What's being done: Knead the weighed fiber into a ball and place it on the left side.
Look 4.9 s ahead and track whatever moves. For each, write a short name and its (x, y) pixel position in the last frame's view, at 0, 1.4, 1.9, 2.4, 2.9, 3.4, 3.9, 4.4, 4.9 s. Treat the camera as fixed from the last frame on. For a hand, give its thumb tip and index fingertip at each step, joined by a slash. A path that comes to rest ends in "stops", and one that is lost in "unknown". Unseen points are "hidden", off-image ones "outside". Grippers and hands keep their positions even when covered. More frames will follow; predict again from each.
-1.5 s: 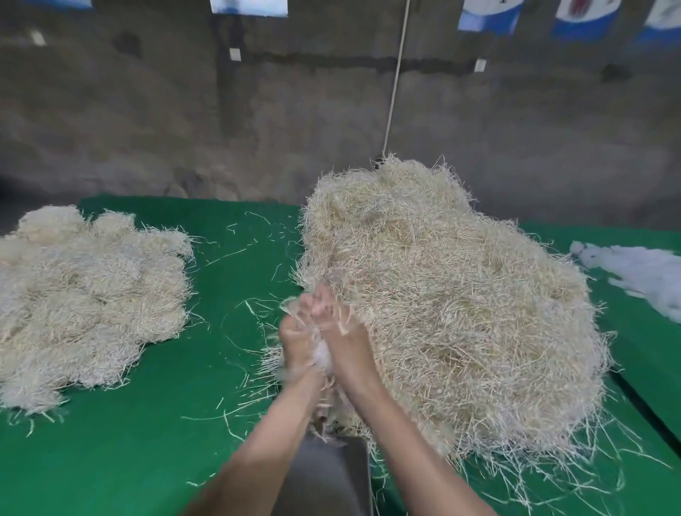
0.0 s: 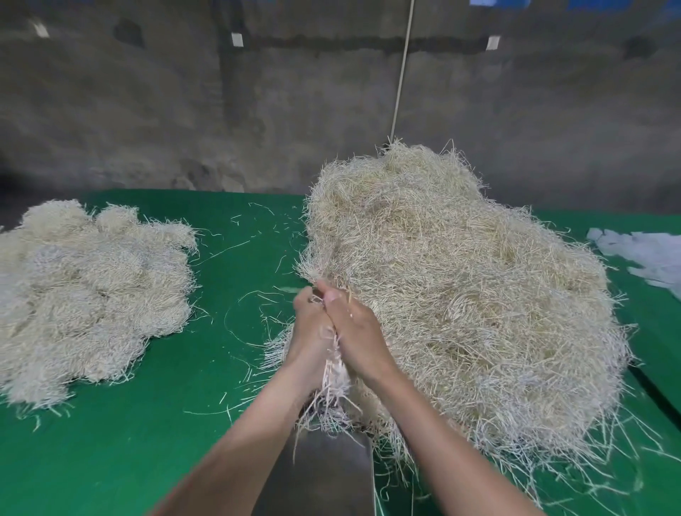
kneaded ball of pale fiber: hidden (364, 321) (340, 313) (353, 332) (356, 311) (367, 328) (356, 334) (347, 313) (367, 331)

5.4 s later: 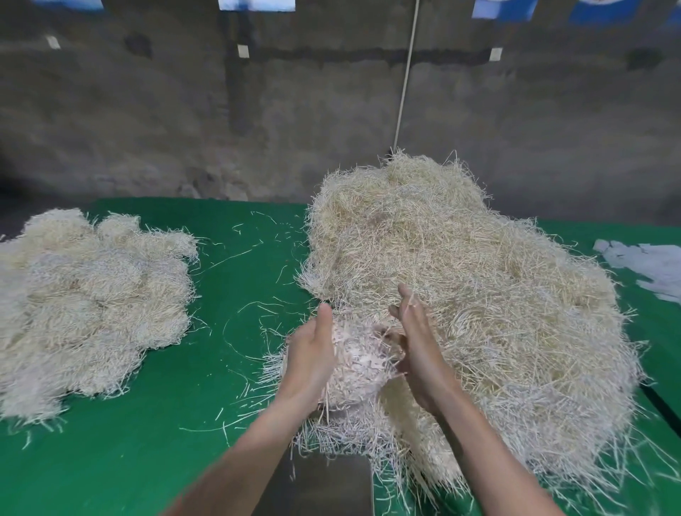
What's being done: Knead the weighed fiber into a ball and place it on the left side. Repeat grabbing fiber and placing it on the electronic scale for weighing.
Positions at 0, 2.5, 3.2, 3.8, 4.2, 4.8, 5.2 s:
kneaded ball of pale fiber: (355, 362) (201, 297) (193, 299) (203, 302) stops
left hand: (330, 299)/(344, 312) (198, 297)/(192, 303) (186, 325)/(206, 308) (202, 341)/(202, 334) (320, 340)/(325, 351) (526, 399)/(461, 302) (438, 308)/(434, 261)
right hand: (401, 297)/(389, 284) (210, 388)/(201, 371) (253, 367)/(214, 352) (307, 322)/(306, 287) (472, 375)/(469, 294) (488, 308)/(486, 284) (508, 274)/(506, 259)

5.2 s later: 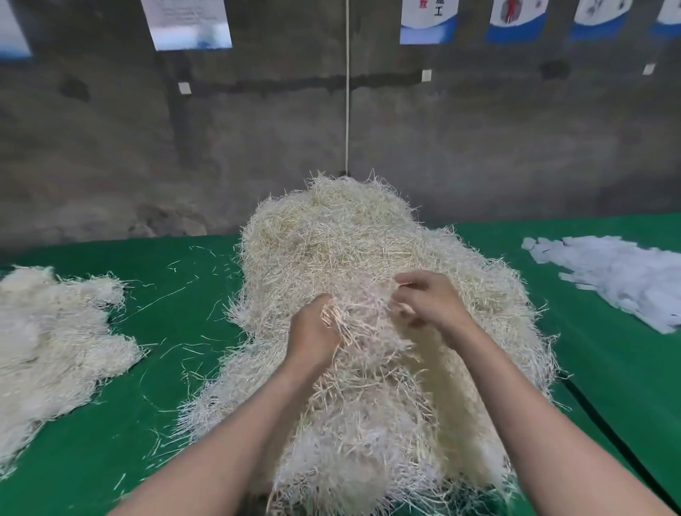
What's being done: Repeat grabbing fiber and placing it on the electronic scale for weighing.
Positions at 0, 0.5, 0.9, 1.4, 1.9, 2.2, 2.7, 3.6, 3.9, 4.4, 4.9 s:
loose clump of pale fiber: (360, 321) (324, 331) (303, 310) (296, 301) (313, 305) (333, 317) (306, 290) (265, 277) (274, 274) (336, 322) (329, 302)
left hand: (329, 333)/(325, 284) (319, 303)/(290, 275) (299, 271)/(302, 262) (279, 254)/(277, 247) (316, 299)/(310, 247) (323, 313)/(328, 295) (284, 262)/(282, 269) (255, 251)/(258, 251) (265, 240)/(271, 242) (314, 343)/(328, 313) (315, 273)/(321, 280)
right hand: (388, 291)/(389, 275) (376, 366)/(373, 314) (357, 360)/(362, 319) (373, 369)/(377, 310) (367, 323)/(362, 322) (362, 325)/(364, 297) (376, 372)/(390, 330) (378, 421)/(362, 396) (313, 322)/(336, 262) (337, 323)/(327, 314) (353, 349)/(359, 333)

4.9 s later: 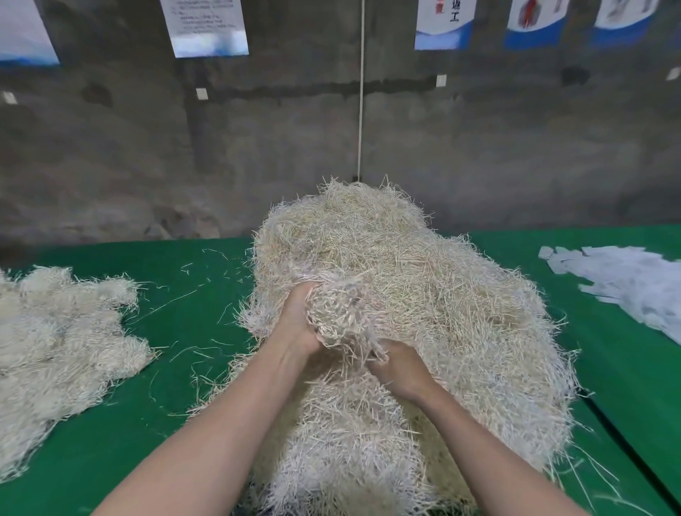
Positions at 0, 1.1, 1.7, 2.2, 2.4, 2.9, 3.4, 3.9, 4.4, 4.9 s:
loose clump of pale fiber: (340, 311) (290, 279) (301, 341) (248, 297) (246, 307) (206, 444) (181, 473) outside outside outside
left hand: (327, 281)/(333, 289) (279, 253)/(290, 256) (311, 349)/(311, 304) (253, 282)/(262, 274) (247, 303)/(254, 301) (190, 459)/(190, 455) (125, 451)/(149, 383) outside outside outside
right hand: (364, 360)/(370, 343) (313, 308)/(310, 303) (312, 295)/(300, 287) (379, 363)/(376, 375) (357, 284)/(357, 269) (94, 466)/(143, 386) (170, 459)/(240, 409) outside outside outside

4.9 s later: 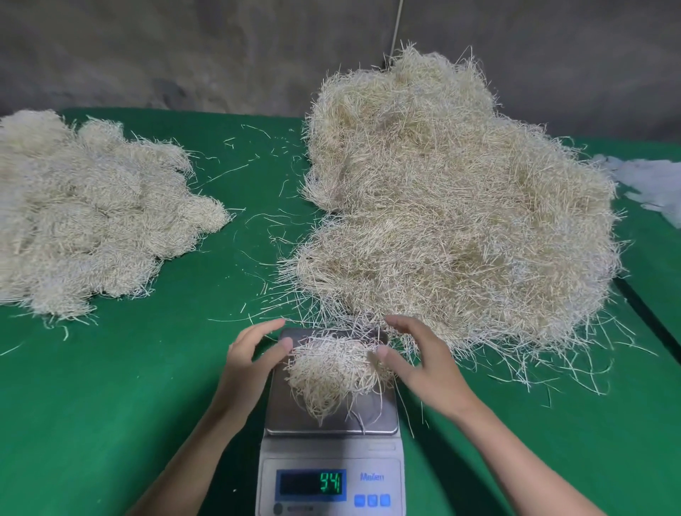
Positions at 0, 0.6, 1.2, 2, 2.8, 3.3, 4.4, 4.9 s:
small tuft of pale fiber: hidden hidden hidden hidden hidden (500, 239) (462, 194) (437, 179)
left hand: (291, 343)/(290, 319) (283, 338)/(287, 327) (286, 338)/(289, 328) (288, 334)/(296, 323) (427, 265)/(434, 254) (484, 263)/(483, 235) (453, 161)/(442, 149) (427, 135)/(421, 127)
right hand: (373, 347)/(380, 314) (376, 343)/(377, 314) (377, 345)/(378, 316) (380, 345)/(379, 324) (532, 274)/(538, 245) (498, 246)/(492, 225) (491, 230)/(498, 202) (486, 246)/(482, 250)

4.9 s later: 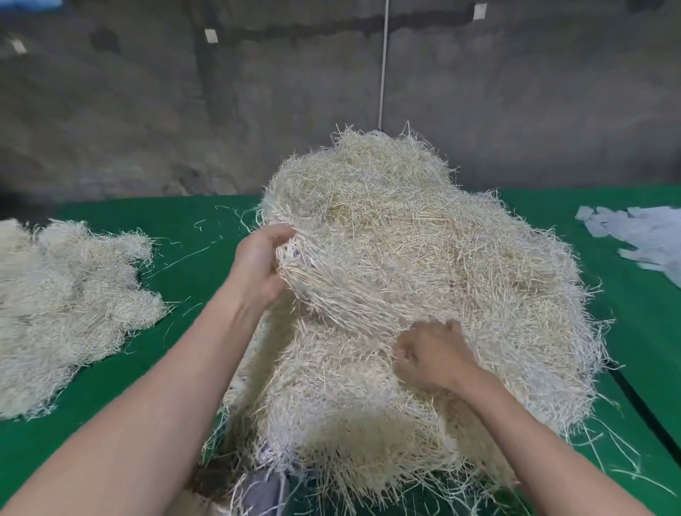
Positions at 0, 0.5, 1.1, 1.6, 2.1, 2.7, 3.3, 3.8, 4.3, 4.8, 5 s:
small tuft of pale fiber: (325, 282) (314, 279) (309, 262) (291, 263) (339, 308) (275, 276) (253, 270) (250, 287) (235, 328) (151, 399) (120, 447)
left hand: (295, 239)/(296, 228) (311, 241)/(308, 235) (295, 241)/(275, 235) (297, 241)/(297, 250) (324, 333)/(340, 277) (262, 262)/(272, 254) (252, 239)/(259, 244) (246, 295)/(249, 310) (223, 333)/(226, 348) (162, 408)/(154, 361) (91, 420)/(68, 369)
right hand: (400, 353)/(397, 358) (377, 344)/(366, 353) (363, 333)/(368, 310) (362, 323)/(367, 273) (344, 311)/(331, 301) (381, 292)/(377, 298) (284, 317)/(287, 250) (390, 305)/(385, 312) (200, 296)/(209, 253) (125, 416)/(123, 383) (165, 417)/(173, 391)

